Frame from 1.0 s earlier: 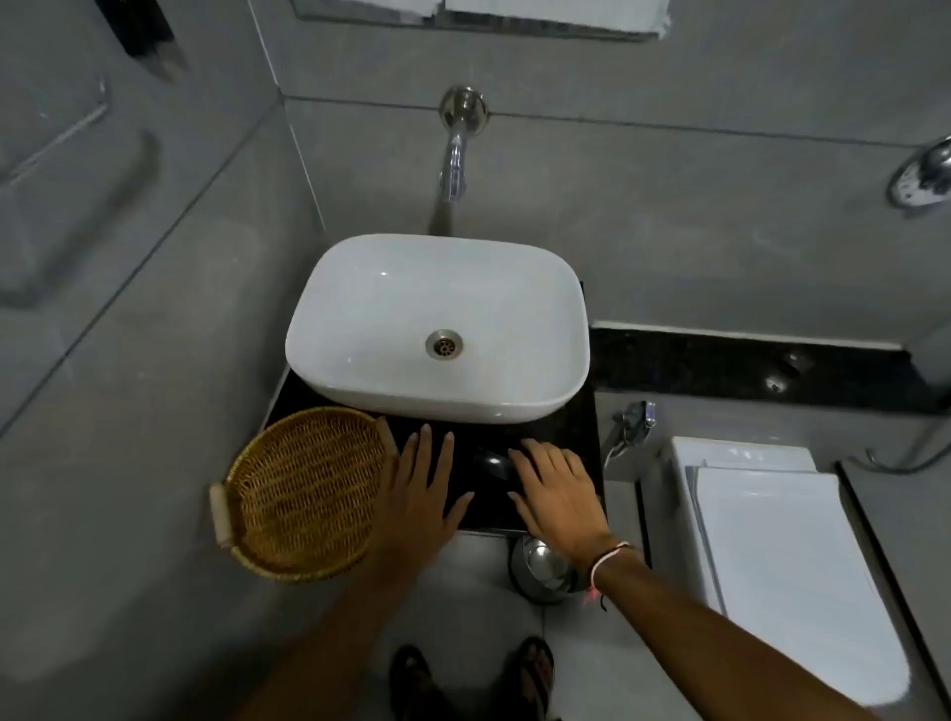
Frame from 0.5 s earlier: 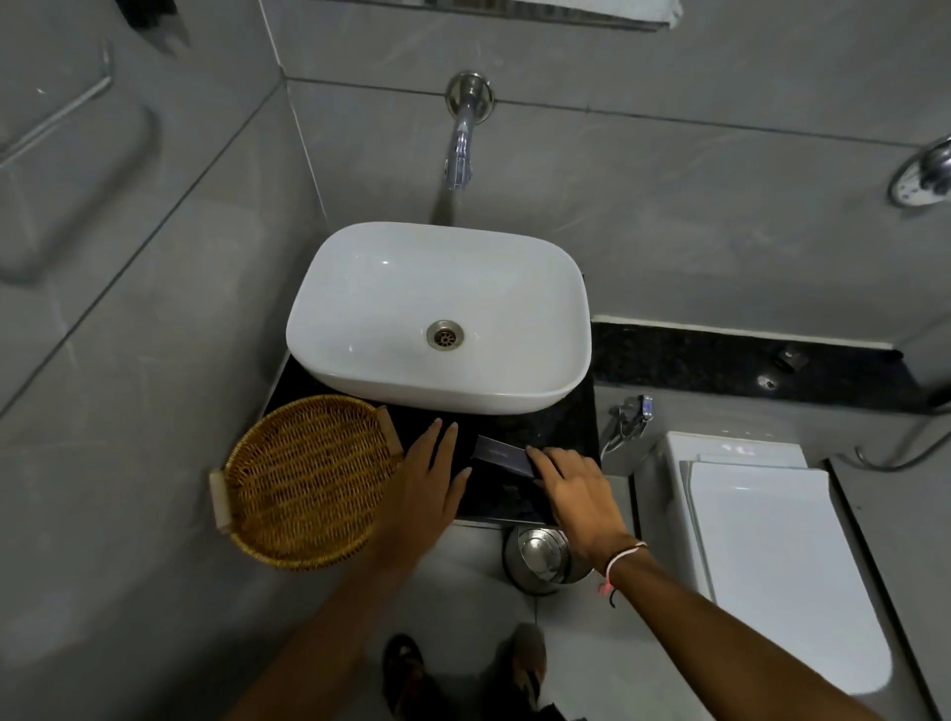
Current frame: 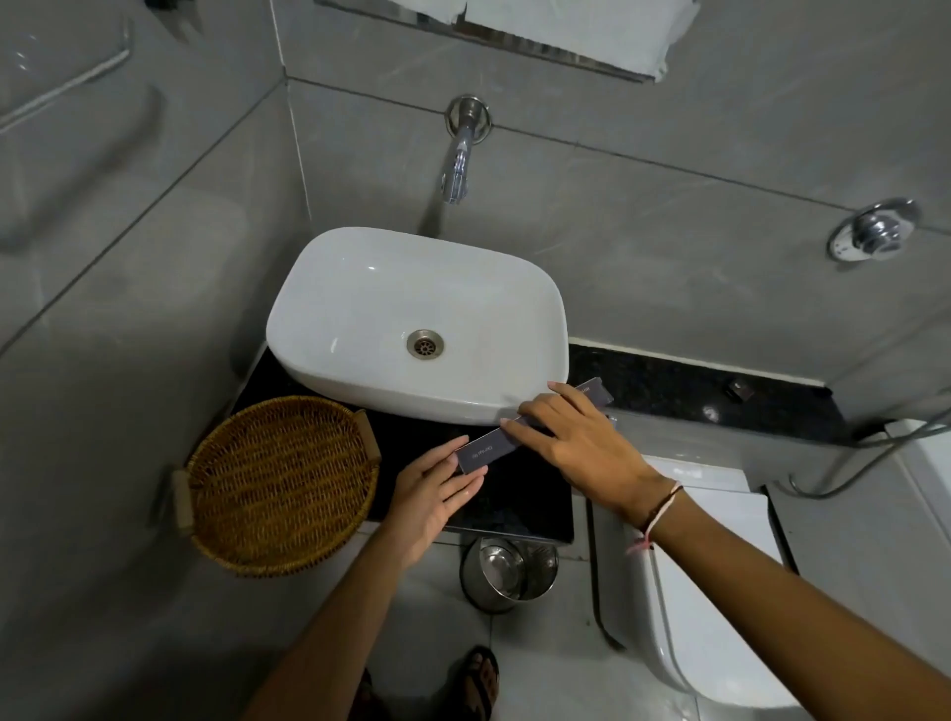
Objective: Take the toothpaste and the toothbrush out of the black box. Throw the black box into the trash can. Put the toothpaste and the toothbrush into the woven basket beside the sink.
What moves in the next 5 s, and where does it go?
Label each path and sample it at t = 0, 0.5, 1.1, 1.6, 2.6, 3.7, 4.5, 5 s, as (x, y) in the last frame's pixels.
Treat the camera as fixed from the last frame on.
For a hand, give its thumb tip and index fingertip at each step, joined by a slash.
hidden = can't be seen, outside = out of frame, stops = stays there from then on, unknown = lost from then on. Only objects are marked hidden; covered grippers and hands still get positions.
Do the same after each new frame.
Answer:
slim black box: (530, 427) (531, 419) (540, 417) (568, 441) (550, 601) (502, 559) (502, 559) hidden
small toothpaste tube: hidden hidden (436, 473) (441, 474) (544, 453) (536, 479) (408, 383) (238, 453)
white toothbrush: hidden hidden hidden (474, 478) (568, 455) (560, 487) (456, 436) (327, 444)
left hand: (459, 459)/(469, 438) (452, 457)/(462, 441) (436, 448)/(457, 448) (443, 485)/(444, 469) (543, 457)/(539, 445) (533, 488)/(534, 474) (407, 389)/(409, 375) (240, 460)/(222, 430)
right hand: (548, 444)/(510, 412) (542, 438)/(505, 408) (542, 441)/(510, 407) (592, 457)/(555, 427) (587, 593)/(589, 591) (594, 525)/(617, 476) (495, 466)/(494, 467) (331, 481)/(329, 471)

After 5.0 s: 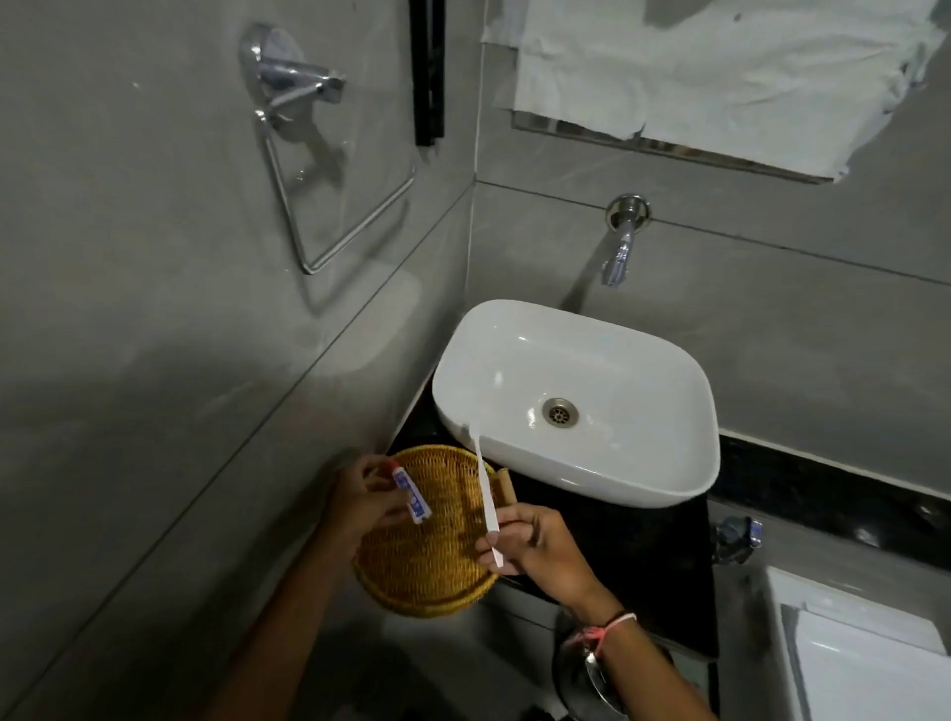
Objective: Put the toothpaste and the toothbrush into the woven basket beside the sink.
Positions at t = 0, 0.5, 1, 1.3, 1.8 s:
small toothpaste tube: (410, 492) (421, 526) (415, 510) (414, 514) (414, 520)
white toothbrush: (486, 498) (452, 483) (450, 487) (443, 488) (443, 484)
left hand: (409, 498)/(397, 468) (418, 499)/(410, 506) (427, 514)/(410, 505) (414, 507)/(407, 502) (413, 527)/(390, 483)
right hand: (488, 534)/(484, 524) (478, 513)/(453, 522) (455, 514)/(446, 512) (446, 514)/(453, 511) (448, 511)/(452, 503)

